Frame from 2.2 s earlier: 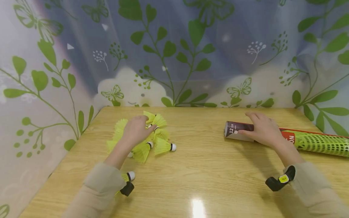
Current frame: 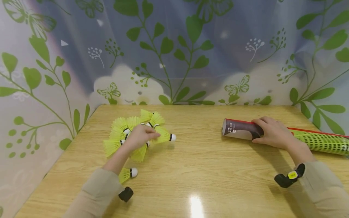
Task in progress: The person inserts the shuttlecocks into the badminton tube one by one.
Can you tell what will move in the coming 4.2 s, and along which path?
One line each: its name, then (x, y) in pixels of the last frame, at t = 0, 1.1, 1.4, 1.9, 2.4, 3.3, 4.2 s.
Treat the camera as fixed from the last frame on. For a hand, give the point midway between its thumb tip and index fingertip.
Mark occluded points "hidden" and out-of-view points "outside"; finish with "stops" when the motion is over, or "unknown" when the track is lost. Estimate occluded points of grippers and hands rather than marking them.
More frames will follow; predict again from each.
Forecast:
badminton tube: (287, 136) (269, 129) (261, 126) (257, 127) stops
yellow shuttlecock: (164, 136) (178, 126) (179, 123) (185, 120) (195, 120) (200, 122) (203, 122)
left hand: (160, 135) (173, 125) (174, 123) (179, 120) (189, 120) (195, 125) (203, 127)
right hand: (248, 130) (238, 124) (234, 122) (229, 124) stops

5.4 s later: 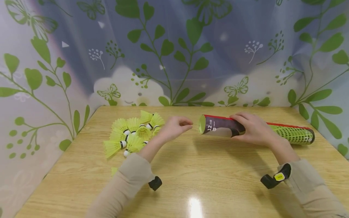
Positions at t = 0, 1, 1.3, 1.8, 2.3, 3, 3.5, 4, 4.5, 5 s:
yellow shuttlecock: (115, 171) (115, 171) (115, 171) (115, 171) (115, 171) (115, 171) (127, 173) (134, 164) (145, 151) (160, 140)
left hand: (192, 125) (160, 130) (149, 132) (133, 145) (120, 155) (122, 165) (123, 161) (130, 151) (142, 140) (153, 130)

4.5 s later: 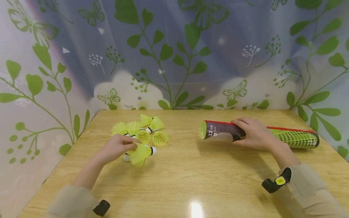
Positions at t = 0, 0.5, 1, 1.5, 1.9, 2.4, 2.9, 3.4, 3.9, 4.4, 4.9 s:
yellow shuttlecock: (142, 152) (155, 141) (166, 138) (175, 137) (181, 135) (192, 132) (196, 131) stops
left hand: (141, 143) (153, 134) (164, 130) (172, 128) (177, 126) (187, 124) (191, 125) (192, 125) (194, 126) (196, 127) (197, 128)

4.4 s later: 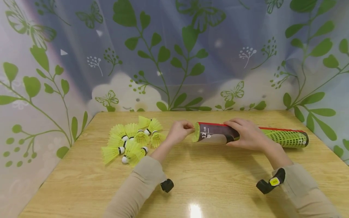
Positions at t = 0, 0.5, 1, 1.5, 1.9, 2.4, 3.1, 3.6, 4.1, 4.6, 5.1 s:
left hand: (194, 128) (195, 129) (195, 129) (192, 129) (183, 127) (168, 129) (146, 135) (127, 138) (111, 143) (108, 150) (111, 152)

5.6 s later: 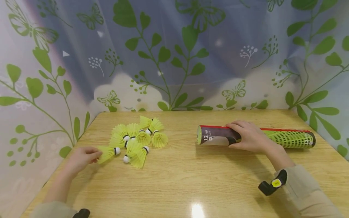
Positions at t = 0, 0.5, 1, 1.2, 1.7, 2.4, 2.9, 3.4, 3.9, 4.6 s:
yellow shuttlecock: (108, 153) (107, 148) (121, 141) (126, 139) (139, 136) (158, 136) (170, 136) (177, 133) (186, 131) (192, 131)
left hand: (106, 151) (105, 146) (117, 138) (123, 137) (136, 135) (155, 135) (166, 135) (173, 133) (181, 133) (191, 133)

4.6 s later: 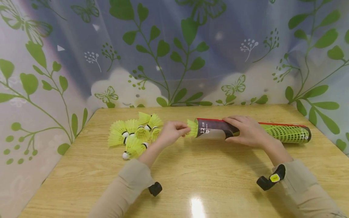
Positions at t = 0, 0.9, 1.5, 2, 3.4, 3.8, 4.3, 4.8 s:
left hand: (190, 129) (196, 129) (197, 129) (199, 130) (160, 125) (143, 126) (121, 127) (113, 131)

